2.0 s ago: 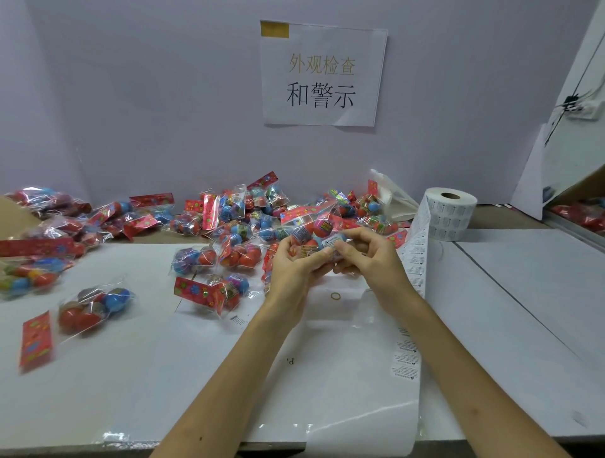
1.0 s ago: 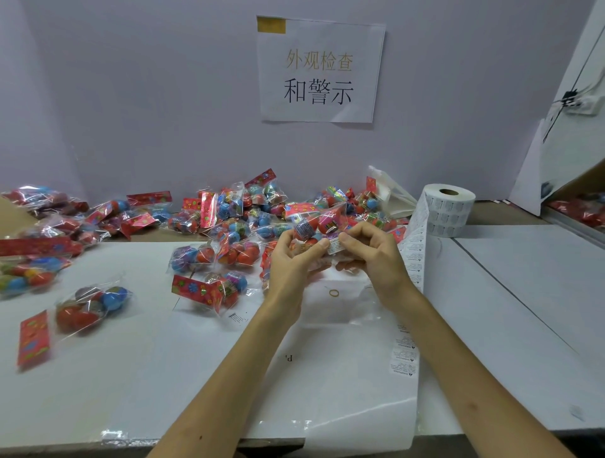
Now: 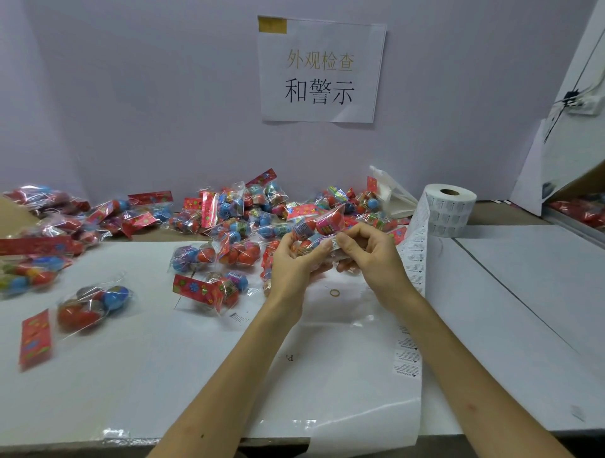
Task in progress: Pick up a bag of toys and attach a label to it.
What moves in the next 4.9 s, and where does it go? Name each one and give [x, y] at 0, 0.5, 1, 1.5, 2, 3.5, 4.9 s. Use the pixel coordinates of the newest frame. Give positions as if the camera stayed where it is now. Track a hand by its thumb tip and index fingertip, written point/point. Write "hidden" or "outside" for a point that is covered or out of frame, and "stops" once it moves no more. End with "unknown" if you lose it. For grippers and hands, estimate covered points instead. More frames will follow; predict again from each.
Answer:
clear bag of toy eggs with red header: [319, 231] [323, 232] [335, 249] [330, 255] [336, 260] hidden hidden
clear bag of toy eggs with red header: hidden hidden hidden hidden hidden [356, 250] [324, 245]
small white label: [334, 244] [332, 246] [348, 275] [341, 280] [346, 291] hidden hidden
left hand: [332, 240]/[317, 232] [324, 232]/[320, 231] [334, 237]/[336, 249] [316, 240]/[323, 240] [326, 248]/[333, 246] [320, 257]/[333, 262] [323, 233]/[323, 242]
right hand: [338, 235]/[337, 244] [332, 241]/[334, 233] [346, 233]/[348, 242] [337, 237]/[335, 240] [351, 241]/[349, 232] [338, 221]/[340, 217] [335, 233]/[331, 237]

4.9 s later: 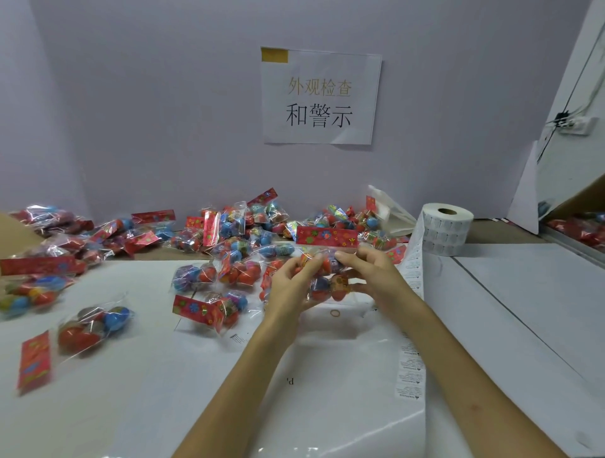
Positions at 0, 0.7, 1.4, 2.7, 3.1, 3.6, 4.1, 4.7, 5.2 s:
clear bag of toy eggs with red header: [324, 265] [326, 270] [324, 270] [324, 280] [351, 260] [304, 257] [309, 278] [332, 301] [332, 301]
white label backing strip: [376, 366] [376, 366] [376, 366] [376, 366] [376, 366] [376, 366] [376, 350] [360, 337] [344, 342]
left hand: [323, 254]/[324, 262] [313, 257]/[320, 265] [338, 281]/[326, 268] [316, 259]/[315, 259] [318, 256]/[310, 252] [314, 267]/[300, 252] [309, 274]/[280, 240] [358, 269]/[331, 261] [345, 288]/[345, 285]
right hand: [335, 253]/[331, 257] [333, 256]/[331, 260] [334, 254]/[327, 262] [330, 260]/[328, 267] [354, 241]/[354, 249] [349, 251]/[347, 239] [374, 262]/[381, 253] [387, 235]/[381, 223] [388, 238]/[384, 234]

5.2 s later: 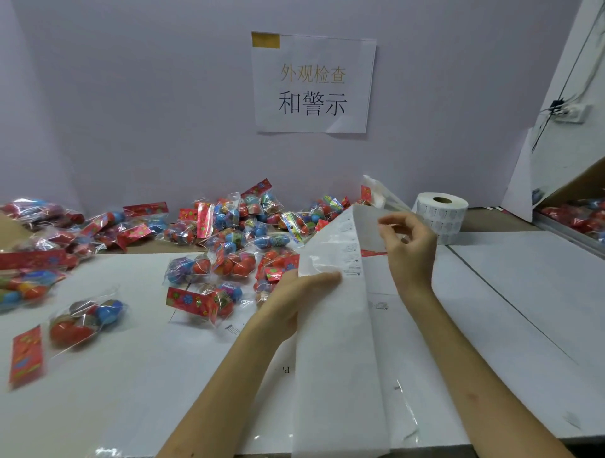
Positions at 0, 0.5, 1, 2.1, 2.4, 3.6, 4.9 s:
clear bag of toy eggs with red header: [288, 267] [288, 267] [288, 267] [288, 267] [288, 267] [288, 267] [279, 233]
white label backing strip: [338, 330] [329, 330] [331, 324] [363, 349] stops
small white label: hidden hidden [333, 261] [378, 223] [382, 219] [338, 262] [338, 216]
left hand: [339, 277]/[340, 274] [320, 254]/[323, 256] [326, 274]/[326, 264] [323, 272]/[337, 267] [321, 267]/[333, 263] [313, 271]/[325, 248] [310, 247]/[304, 244]
right hand: [382, 227]/[378, 222] [320, 264]/[331, 255] [330, 262]/[336, 264] [377, 224]/[374, 215] [367, 231]/[380, 214] [338, 259]/[339, 263] [350, 237]/[340, 220]

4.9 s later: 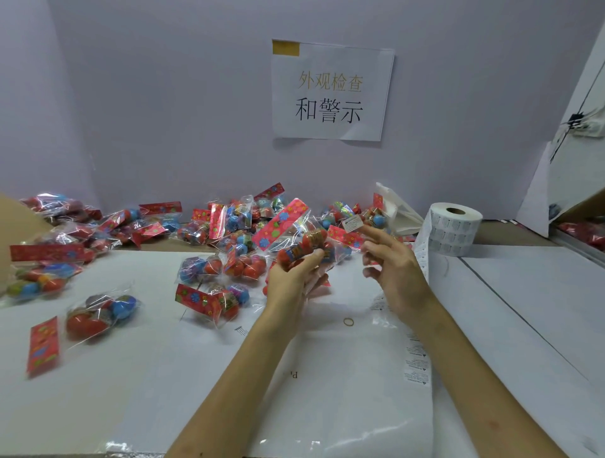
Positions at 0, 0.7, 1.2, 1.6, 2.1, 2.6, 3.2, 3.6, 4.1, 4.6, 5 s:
clear bag of toy eggs with red header: [296, 238] [294, 244] [294, 245] [308, 244] [320, 247] [317, 244] [316, 245] [320, 246] [325, 245] [321, 249] [330, 255]
small white label: [352, 223] [326, 248] [324, 250] [340, 257] [344, 264] [338, 271] [336, 267] [342, 264] [343, 266] [341, 270] [350, 281]
left hand: [322, 253]/[316, 250] [310, 248]/[305, 249] [311, 250]/[302, 249] [324, 255]/[324, 249] [347, 270]/[330, 253] [337, 261]/[329, 251] [334, 259]/[325, 250] [341, 266]/[327, 251] [343, 276]/[333, 255] [339, 265]/[331, 256] [346, 293]/[330, 261]
right hand: [363, 244]/[354, 227] [344, 259]/[330, 248] [343, 268]/[335, 238] [337, 254]/[340, 242] [348, 251]/[344, 260] [337, 258]/[340, 258] [339, 260]/[336, 256] [346, 256]/[342, 256] [347, 255]/[345, 258] [343, 259]/[343, 262] [350, 260]/[351, 236]

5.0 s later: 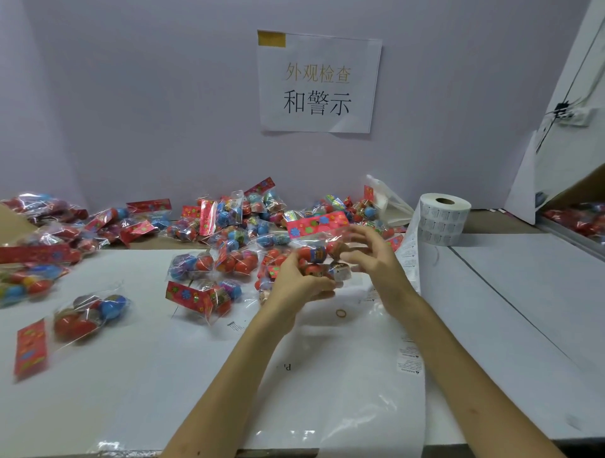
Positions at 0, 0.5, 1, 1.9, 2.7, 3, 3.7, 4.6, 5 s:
clear bag of toy eggs with red header: [320, 247] [349, 261] [589, 159] hidden hidden hidden hidden hidden hidden
clear bag of toy eggs with red header: [342, 233] [342, 233] [342, 233] [327, 236] [306, 233] [305, 238] [329, 264] stops
small white label: [341, 273] [341, 290] hidden hidden hidden hidden hidden hidden hidden
left hand: [338, 284]/[321, 253] [347, 263]/[341, 260] [335, 262]/[334, 257] [318, 266]/[323, 261] [286, 229]/[312, 242] [305, 242]/[315, 247] [333, 276]/[327, 257] [315, 250]/[326, 258] [315, 249]/[324, 255]
right hand: [341, 252]/[341, 228] [356, 247]/[353, 246] [548, 177]/[536, 181] [317, 251]/[326, 233] [329, 253]/[320, 225] [329, 264]/[313, 240] [343, 245]/[333, 251] [334, 254]/[332, 257] [334, 258]/[339, 268]

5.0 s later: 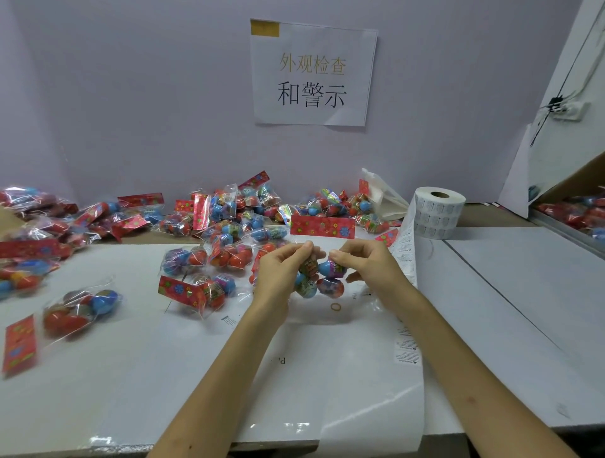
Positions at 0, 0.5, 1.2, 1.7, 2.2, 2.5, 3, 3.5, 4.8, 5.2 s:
clear bag of toy eggs with red header: [320, 260] [319, 255] [291, 250] stops
white label backing strip: [375, 345] [375, 345] [358, 324] [364, 317] [338, 309] [333, 312] [332, 313] [332, 314] [338, 327] [338, 327]
small white label: hidden hidden hidden hidden hidden hidden [332, 260] [332, 255] [359, 238] [335, 257]
left hand: [310, 243]/[319, 249] [315, 252]/[289, 217] [348, 262]/[336, 244] [360, 271]/[353, 274] [330, 271]/[334, 263] [324, 267]/[330, 256] [316, 267]/[321, 249] [317, 267]/[316, 245] [331, 256]/[332, 249] [333, 250]/[336, 254]
right hand: [329, 252]/[334, 262] [344, 239]/[347, 239] [364, 237]/[354, 244] [385, 220]/[375, 215] [380, 227]/[374, 225] [332, 262]/[338, 254] [328, 263]/[339, 260] [335, 257]/[340, 263] [357, 239]/[366, 200] [330, 263]/[342, 209]

